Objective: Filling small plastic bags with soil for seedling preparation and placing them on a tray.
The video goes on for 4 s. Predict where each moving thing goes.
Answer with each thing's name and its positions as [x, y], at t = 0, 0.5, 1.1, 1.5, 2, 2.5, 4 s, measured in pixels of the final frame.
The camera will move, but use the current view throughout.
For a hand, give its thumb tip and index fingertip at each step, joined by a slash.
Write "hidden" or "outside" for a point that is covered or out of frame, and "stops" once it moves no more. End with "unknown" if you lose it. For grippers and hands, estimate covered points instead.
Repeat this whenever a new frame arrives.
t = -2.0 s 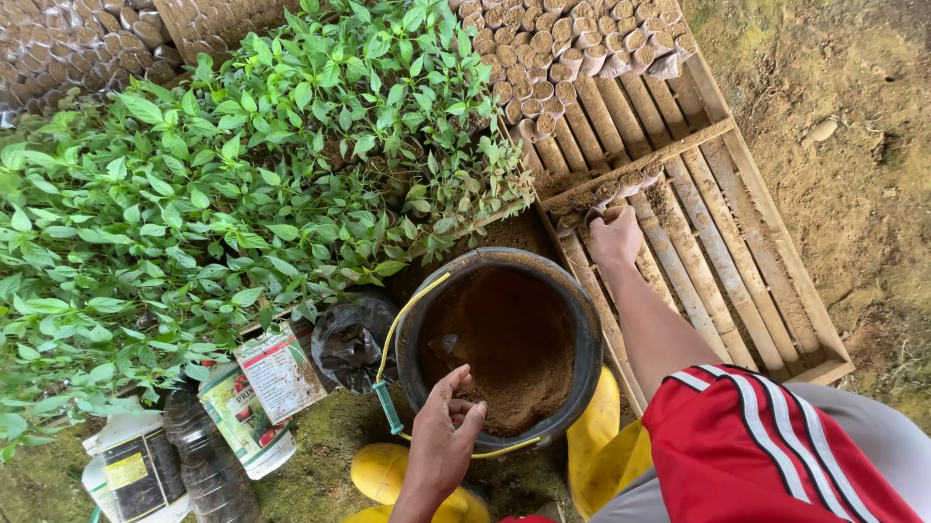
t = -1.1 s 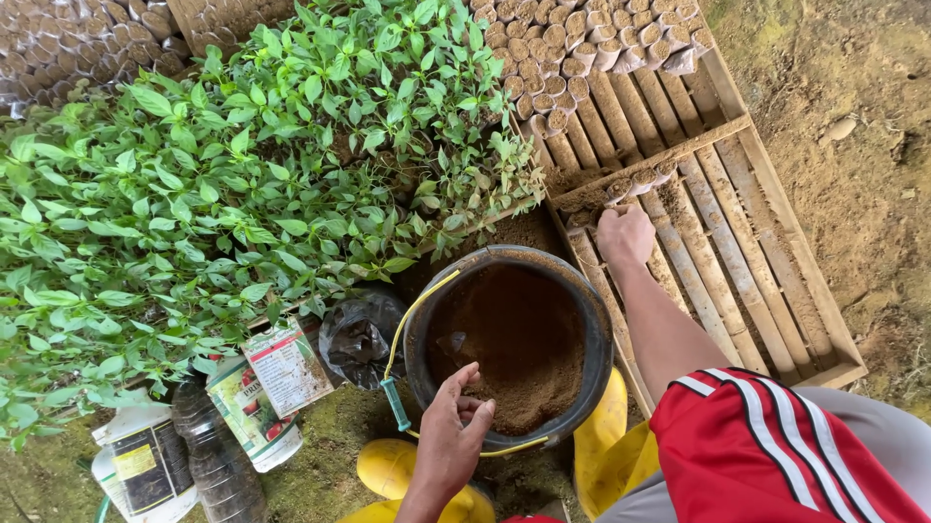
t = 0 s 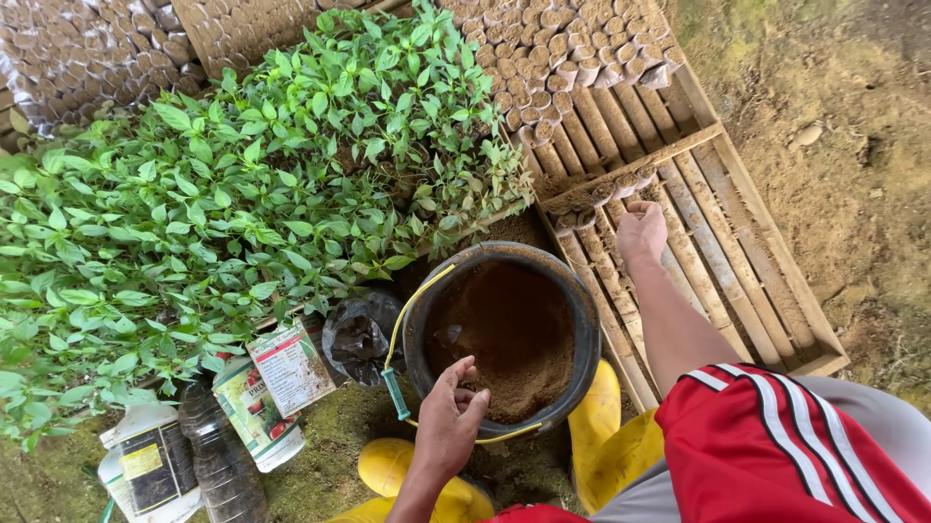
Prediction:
small clear plastic seedling bag: [451, 333] [451, 333] [455, 346] [458, 338] [466, 350] [459, 346] [470, 347]
left hand: [484, 397]/[468, 361] [446, 367]/[441, 347] [453, 357]/[446, 344] [445, 354]/[456, 347] [461, 356]/[461, 343] [448, 349]/[458, 337] [446, 353]/[456, 344]
right hand: [620, 222]/[630, 207] [513, 271]/[502, 266] [474, 342]/[473, 346] [498, 334]/[485, 332] [477, 358]/[474, 358] [464, 370]/[466, 360] [478, 350]/[473, 353]

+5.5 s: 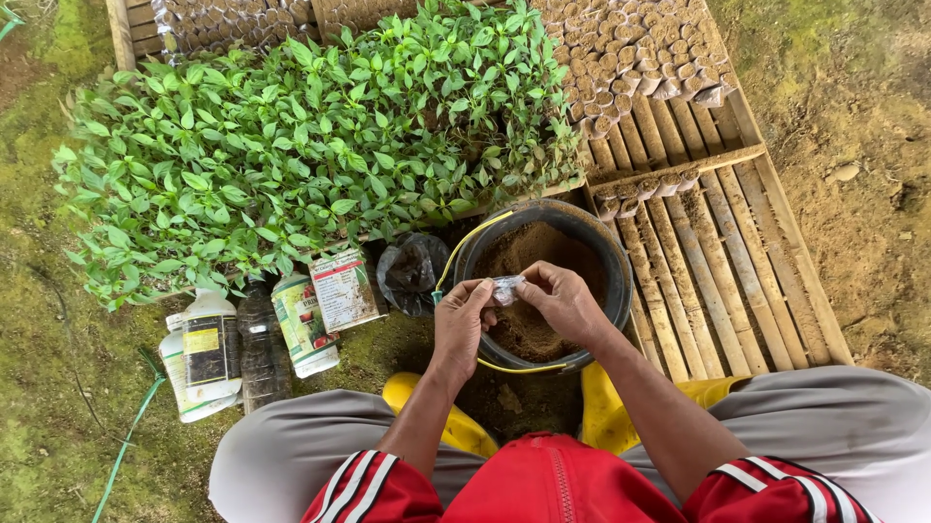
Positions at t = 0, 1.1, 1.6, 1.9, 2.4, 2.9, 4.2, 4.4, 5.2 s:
small clear plastic seedling bag: [506, 289] [508, 285] [514, 288] [510, 295] [512, 302] [509, 307] [512, 306] [511, 308] [504, 300]
left hand: [487, 284]/[493, 285] [467, 270]/[507, 277] [520, 303]/[513, 290] [523, 318]/[516, 303] [529, 322]/[512, 315] [526, 322]/[513, 320] [514, 323]/[510, 305] [511, 326]/[505, 306] [522, 313]/[509, 281]
right hand: [522, 285]/[517, 292] [529, 275]/[522, 286] [541, 297]/[555, 275] [531, 320]/[536, 294] [548, 237]/[530, 259] [529, 246]/[528, 284] [528, 292]/[503, 286] [529, 306]/[505, 303] [517, 304]/[505, 290]

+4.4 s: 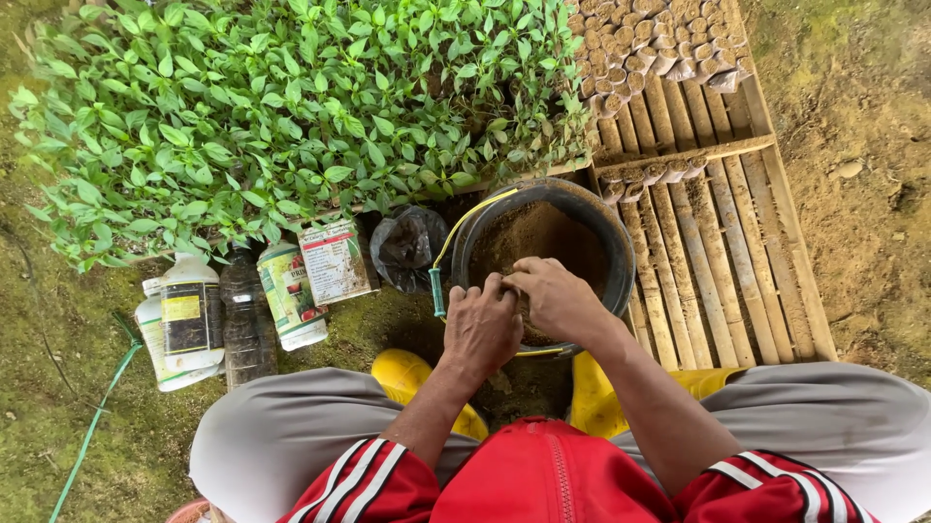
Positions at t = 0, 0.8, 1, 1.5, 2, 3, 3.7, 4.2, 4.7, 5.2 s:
small clear plastic seedling bag: [514, 291] [510, 283] [505, 289] [508, 289] [507, 287] [518, 299] [514, 300] [511, 290] [516, 293] [685, 186]
left hand: [513, 309]/[508, 288] [528, 297]/[514, 263] [520, 301]/[522, 285] [527, 297]/[524, 286] [531, 299]/[527, 282] [528, 314]/[524, 286] [531, 311]/[520, 285] [529, 302]/[525, 276] [525, 310]/[521, 253] [476, 276]/[443, 238]
right hand: [536, 291]/[511, 286] [525, 289]/[513, 274] [518, 300]/[512, 283] [543, 286]/[517, 288] [549, 269]/[541, 253] [543, 214]/[548, 263] [516, 240]/[525, 295] [554, 288]/[516, 287] [540, 307]/[533, 283] [695, 189]/[685, 187]

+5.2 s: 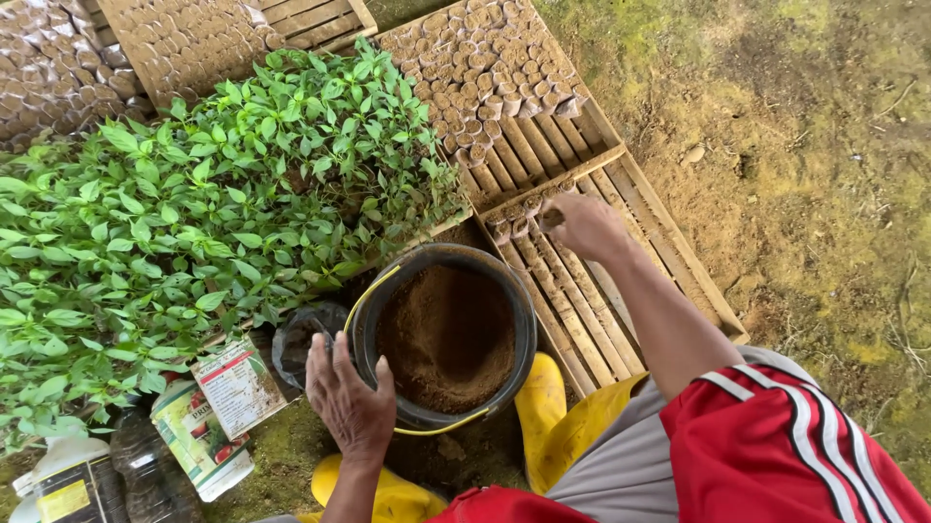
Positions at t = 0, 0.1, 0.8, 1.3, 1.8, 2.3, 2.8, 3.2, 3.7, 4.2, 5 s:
small clear plastic seedling bag: [551, 219] [563, 223] [532, 213] stops
small clear plastic seedling bag: hidden hidden hidden hidden hidden hidden hidden hidden [366, 348] [414, 353] [417, 343]
left hand: [384, 361]/[338, 335] [382, 359]/[330, 339] [388, 360]/[331, 344] [389, 362]/[334, 348] [381, 359]/[329, 348] [325, 358]/[320, 353] [315, 362]/[304, 359] [306, 351]/[309, 357] [355, 356]/[357, 350] [406, 358]/[411, 352] [412, 363]/[422, 343]
right hand: [560, 221]/[551, 221] [561, 220]/[561, 230] [542, 217]/[535, 221] [537, 224]/[547, 194] [538, 216]/[548, 194] [448, 320]/[439, 309] [477, 359]/[472, 337] [469, 354]/[458, 335] [445, 361]/[436, 342] [423, 358]/[419, 355] [435, 342]/[430, 350]

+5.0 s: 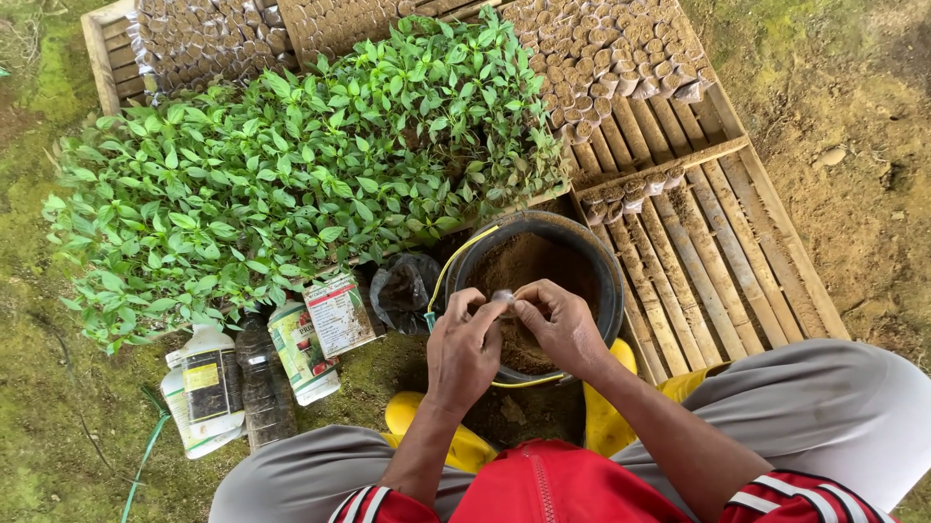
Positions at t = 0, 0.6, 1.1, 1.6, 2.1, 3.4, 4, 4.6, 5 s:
small clear plastic seedling bag: [502, 299] [505, 302] [513, 305] [512, 308] [517, 309] [504, 314] stops
left hand: [493, 319]/[505, 301] [503, 317]/[504, 312] [508, 315]/[505, 309] [498, 310]/[509, 313] [503, 314]/[514, 305] [515, 345]/[508, 323] [511, 346]/[506, 327] [512, 344]/[509, 325] [505, 334]/[512, 318]
right hand: [521, 301]/[514, 308] [525, 294]/[518, 298] [528, 292]/[519, 294] [529, 293]/[519, 296] [527, 290]/[515, 300] [506, 298]/[529, 297] [510, 256]/[505, 290] [506, 289]/[491, 276] [501, 325]/[488, 307]

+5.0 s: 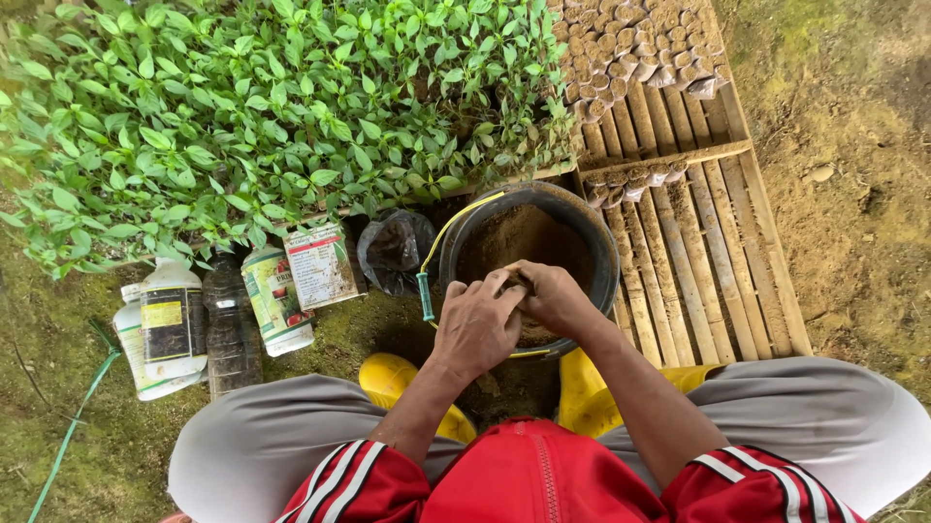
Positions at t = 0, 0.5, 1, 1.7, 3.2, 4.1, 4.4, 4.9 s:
left hand: [514, 303]/[521, 289] [514, 298]/[504, 265] [513, 286]/[510, 266] [520, 295]/[520, 272] [524, 300]/[523, 275] [522, 289]/[519, 268] [525, 295]/[521, 270] [518, 306]/[508, 245]
right hand: [511, 294]/[500, 274] [498, 291]/[505, 274] [532, 276]/[515, 259] [542, 284]/[508, 284] [564, 204]/[552, 237] [546, 269]/[524, 276] [536, 275]/[524, 289] [534, 311]/[523, 277]

